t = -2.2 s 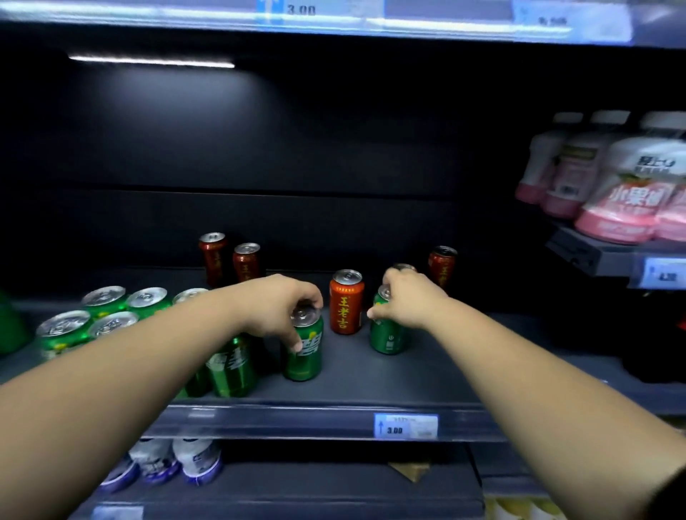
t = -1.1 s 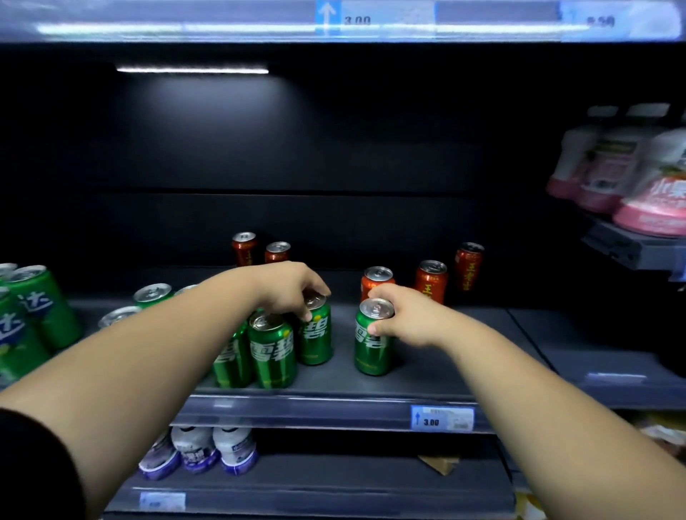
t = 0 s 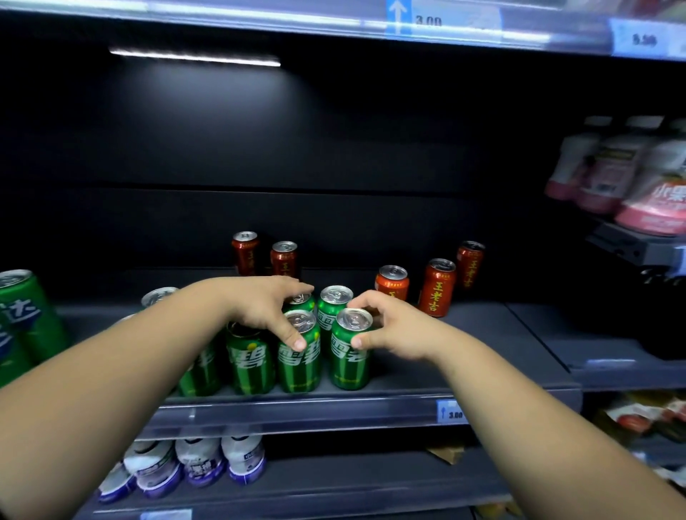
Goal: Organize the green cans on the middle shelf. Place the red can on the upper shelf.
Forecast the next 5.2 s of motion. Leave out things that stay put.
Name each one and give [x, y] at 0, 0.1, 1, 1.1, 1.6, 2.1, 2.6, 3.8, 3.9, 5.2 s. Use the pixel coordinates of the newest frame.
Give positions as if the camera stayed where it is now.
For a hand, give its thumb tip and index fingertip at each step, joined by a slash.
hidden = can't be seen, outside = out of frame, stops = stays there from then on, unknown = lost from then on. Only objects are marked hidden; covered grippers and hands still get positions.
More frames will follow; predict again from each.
red Wanglaoji can: [245, 254] [245, 254] [245, 254] [245, 254] [245, 254] [253, 249] [246, 275] [265, 176] [270, 138] outside
red Wanglaoji can: [284, 261] [284, 261] [284, 261] [284, 261] [284, 261] [281, 266] [285, 272] [361, 176] [379, 136] outside
left hand: [305, 350]/[312, 285] [304, 349]/[312, 284] [287, 298]/[289, 264] [275, 294]/[279, 258] [233, 268]/[244, 251] [253, 261]/[258, 231] [238, 269]/[263, 249] [267, 158]/[291, 69] [269, 113]/[292, 11] outside
right hand: [353, 345]/[348, 315] [349, 345]/[346, 315] [328, 289]/[332, 266] [316, 288]/[319, 261] [286, 267]/[291, 241] [289, 265]/[278, 238] [285, 276]/[282, 247] [369, 157]/[380, 63] [390, 108]/outside outside

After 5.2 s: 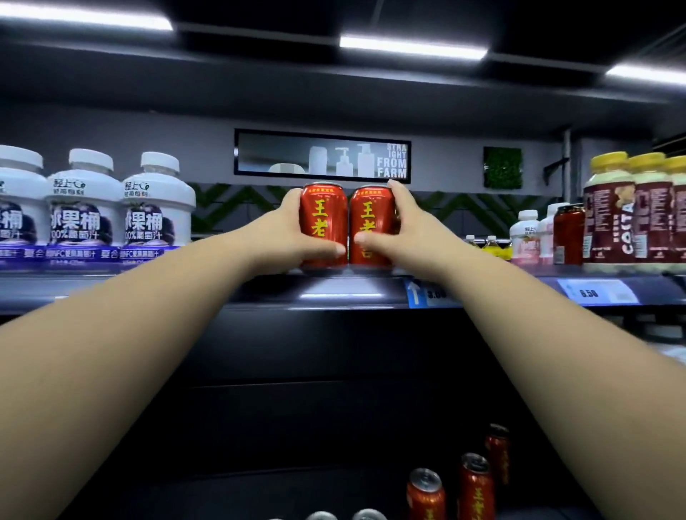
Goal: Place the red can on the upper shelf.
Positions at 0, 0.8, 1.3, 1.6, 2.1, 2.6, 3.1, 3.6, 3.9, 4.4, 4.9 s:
red Wanglaoji can: [426, 497] [426, 497] [426, 497] [426, 497] [426, 497] [426, 497] [426, 497] [426, 497] [429, 517] [430, 510] [455, 484]
red Wanglaoji can: [476, 489] [476, 489] [476, 489] [476, 489] [476, 489] [476, 489] [476, 489] [476, 489] [474, 495] [466, 511] [498, 478]
left hand: [348, 247]/[317, 199] [340, 250]/[304, 193] [332, 245]/[297, 205] [326, 242]/[290, 212] [323, 245]/[289, 173] [352, 342]/[340, 282] outside/[447, 459] [438, 518]/[440, 467] [435, 514]/[436, 463] [432, 519]/[437, 469] [462, 489]/[455, 427]
right hand: [355, 233]/[388, 180] [363, 251]/[390, 195] [359, 245]/[388, 193] [352, 248]/[382, 195] [357, 249]/[385, 197] [390, 334]/[385, 259] outside/[495, 456] outside/[478, 464] [468, 498]/[461, 442] [470, 516]/[450, 451] [501, 483]/[485, 424]

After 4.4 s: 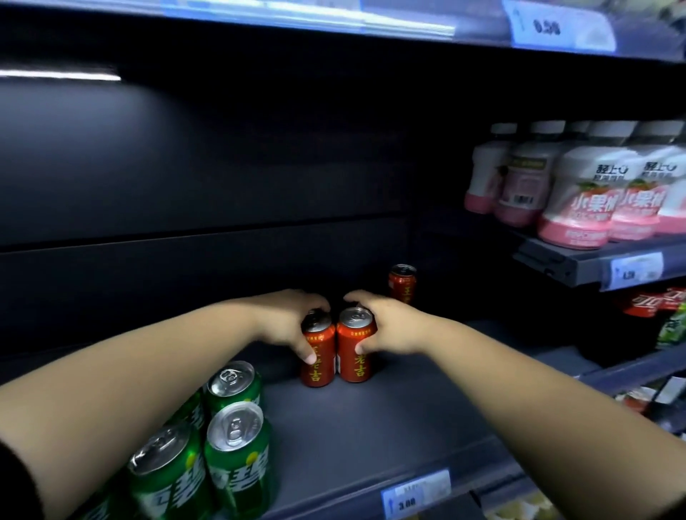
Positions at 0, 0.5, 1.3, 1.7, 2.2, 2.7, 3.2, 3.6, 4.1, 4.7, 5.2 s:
red Wanglaoji can: [317, 350] [334, 325] [419, 6] outside outside outside outside outside outside outside outside
red Wanglaoji can: [356, 345] [382, 314] [613, 32] outside outside outside outside outside outside outside outside
left hand: [315, 359]/[329, 313] [340, 331]/[344, 270] outside outside outside outside outside outside outside outside outside
right hand: [357, 350]/[346, 294] [385, 320]/[379, 263] outside outside outside outside outside outside outside outside outside

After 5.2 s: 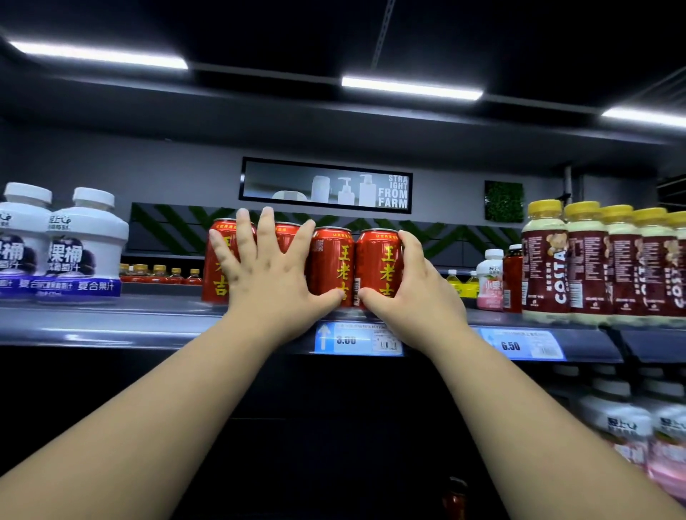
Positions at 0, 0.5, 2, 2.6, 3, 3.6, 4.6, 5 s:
left hand: [345, 286]/[307, 214] [336, 284]/[310, 225] [361, 252]/[334, 220] [307, 294]/[263, 224] [285, 285]/[256, 229] [276, 287]/[220, 228] outside outside
right hand: [362, 286]/[403, 227] [362, 285]/[404, 228] [368, 284]/[409, 229] [361, 284]/[403, 228] [356, 289]/[398, 228] [355, 297]/[404, 236] outside outside

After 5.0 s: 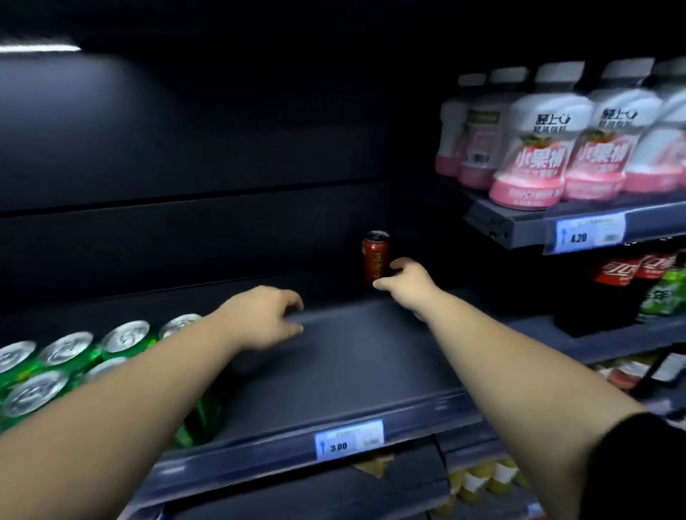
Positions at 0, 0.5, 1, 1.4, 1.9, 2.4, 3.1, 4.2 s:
red Wanglaoji can: [375, 258] [375, 258] [373, 263] [450, 164] outside outside outside outside
left hand: [302, 328]/[300, 313] [310, 382]/[326, 342] [339, 357]/[339, 314] [312, 167]/[312, 104] outside outside outside outside
right hand: [371, 286]/[390, 268] [363, 267]/[385, 244] [356, 275]/[384, 232] [440, 167]/[454, 84] outside outside outside outside

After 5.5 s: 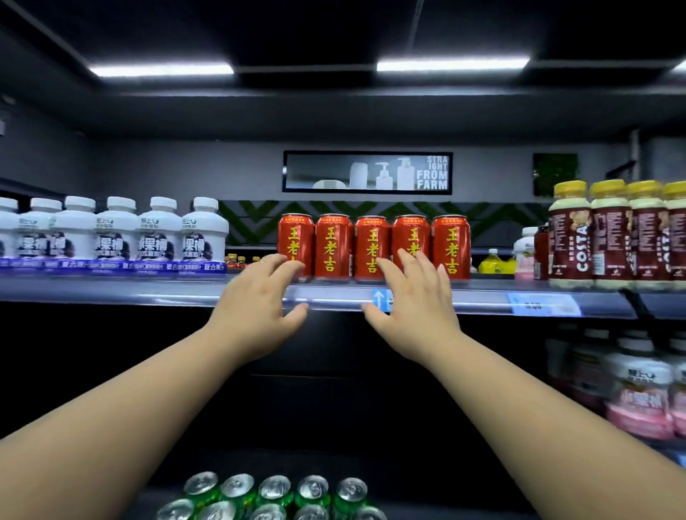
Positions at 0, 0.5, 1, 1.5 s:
left hand: [307, 304]/[300, 263] [333, 275]/[332, 237] [342, 256]/[328, 214] [341, 257]/[329, 214]
right hand: [366, 299]/[381, 253] [360, 254]/[377, 212] [349, 231]/[381, 207] [351, 224]/[364, 214]

